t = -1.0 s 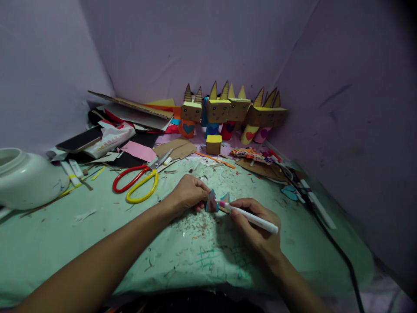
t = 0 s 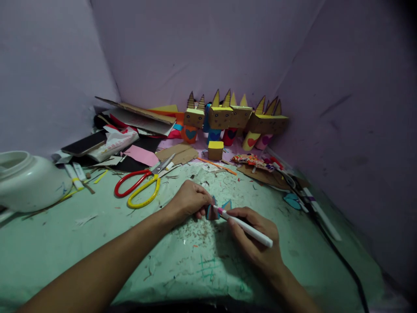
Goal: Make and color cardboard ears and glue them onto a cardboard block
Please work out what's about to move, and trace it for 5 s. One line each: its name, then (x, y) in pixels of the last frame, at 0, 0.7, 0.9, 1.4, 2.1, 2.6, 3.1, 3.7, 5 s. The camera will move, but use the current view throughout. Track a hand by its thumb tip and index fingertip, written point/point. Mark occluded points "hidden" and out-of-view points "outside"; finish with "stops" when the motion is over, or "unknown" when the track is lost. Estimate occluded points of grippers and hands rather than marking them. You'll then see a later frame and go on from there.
white marker with pink collar: (245, 227) (248, 228) (245, 231) (251, 234) (248, 227) (247, 229) (250, 235) (252, 234) (244, 240)
right hand: (231, 221)/(227, 217) (231, 222)/(227, 220) (229, 226)/(225, 225) (235, 226)/(232, 229) (235, 222)/(229, 220) (234, 225)/(228, 224) (237, 228)/(231, 232) (239, 227)/(232, 227) (230, 233)/(224, 232)

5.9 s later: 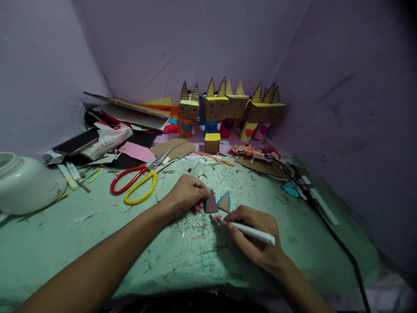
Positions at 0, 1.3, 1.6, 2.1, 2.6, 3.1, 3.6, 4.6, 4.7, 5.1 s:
white marker with pink collar: (246, 230) (244, 220) (247, 220) (245, 221) (246, 192) (238, 197) (240, 196) (244, 192) (251, 193) (255, 210)
pink cardboard ear with blue edge: (211, 203) (211, 205) (211, 204) (210, 204) (203, 189) (205, 190) (203, 181) stops
brown cardboard ear with blue edge: (224, 203) (224, 203) (224, 203) (224, 203) (225, 203) (222, 205) (221, 205) (218, 208) (217, 208) (217, 211)
left hand: (210, 194)/(212, 198) (209, 194)/(212, 199) (210, 194)/(212, 199) (210, 194)/(212, 199) (200, 184)/(204, 187) (205, 187)/(208, 189) (215, 211)/(220, 212) (216, 193)/(215, 199) (215, 193)/(213, 199) (217, 196)/(216, 202)
right hand: (231, 224)/(225, 226) (231, 216)/(225, 211) (232, 214)/(226, 210) (230, 215)/(226, 214) (230, 209)/(233, 182) (224, 215)/(228, 187) (228, 212)/(229, 188) (229, 204)/(236, 180) (236, 198)/(241, 180) (244, 209)/(234, 205)

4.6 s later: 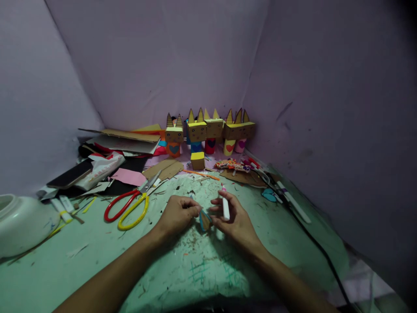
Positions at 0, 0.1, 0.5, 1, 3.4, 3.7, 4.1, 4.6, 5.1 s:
white marker with pink collar: (225, 204) (231, 205) (233, 219) (239, 222) hidden (246, 232) (243, 228) (237, 228) (236, 228)
right hand: (214, 217)/(219, 194) (218, 211)/(222, 194) (224, 220)/(217, 217) (227, 217)/(221, 216) unknown

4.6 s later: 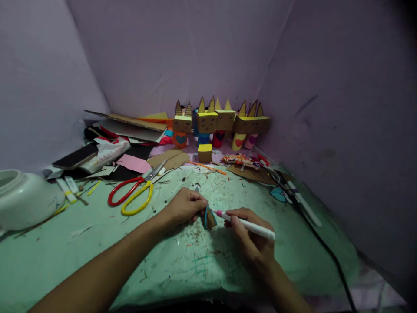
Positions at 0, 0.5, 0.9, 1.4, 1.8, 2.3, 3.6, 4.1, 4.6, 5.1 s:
white marker with pink collar: (246, 224) (244, 224) (242, 225) (244, 226) (244, 227) (242, 228) (255, 219) (248, 219) (245, 220) (249, 223)
right hand: (232, 218)/(225, 218) (230, 219)/(222, 216) (228, 220)/(221, 218) (229, 220)/(222, 219) (229, 221)/(222, 219) (228, 223)/(222, 221) (241, 212)/(236, 205) (234, 216)/(229, 210) (230, 216)/(225, 211) (237, 218)/(228, 209)

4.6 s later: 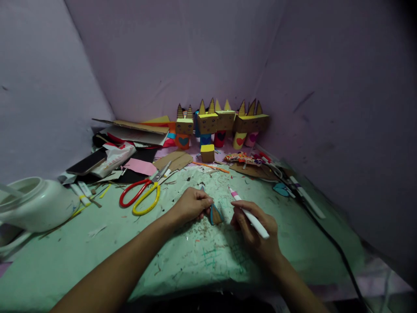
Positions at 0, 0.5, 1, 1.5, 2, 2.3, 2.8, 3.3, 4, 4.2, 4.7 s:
white marker with pink collar: (250, 215) (253, 217) (255, 219) (247, 220) (246, 221) (245, 222) (246, 221) (251, 222) (248, 222) (248, 222) (242, 217)
right hand: (235, 212)/(230, 206) (241, 213)/(233, 205) (243, 212)/(235, 211) (235, 215)/(229, 214) (233, 217)/(226, 218) (232, 218)/(225, 217) (235, 217)/(228, 211) (238, 218)/(231, 214) (238, 218)/(230, 216) (237, 219)/(229, 215) (232, 213)/(225, 211)

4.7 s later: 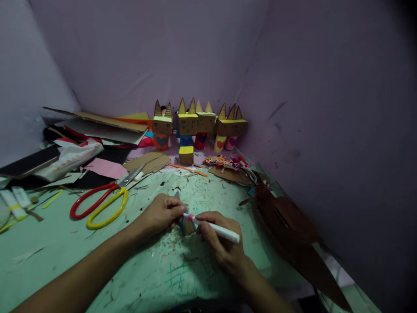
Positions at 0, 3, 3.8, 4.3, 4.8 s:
white marker with pink collar: (213, 228) hidden (222, 219) (219, 225) (220, 224)

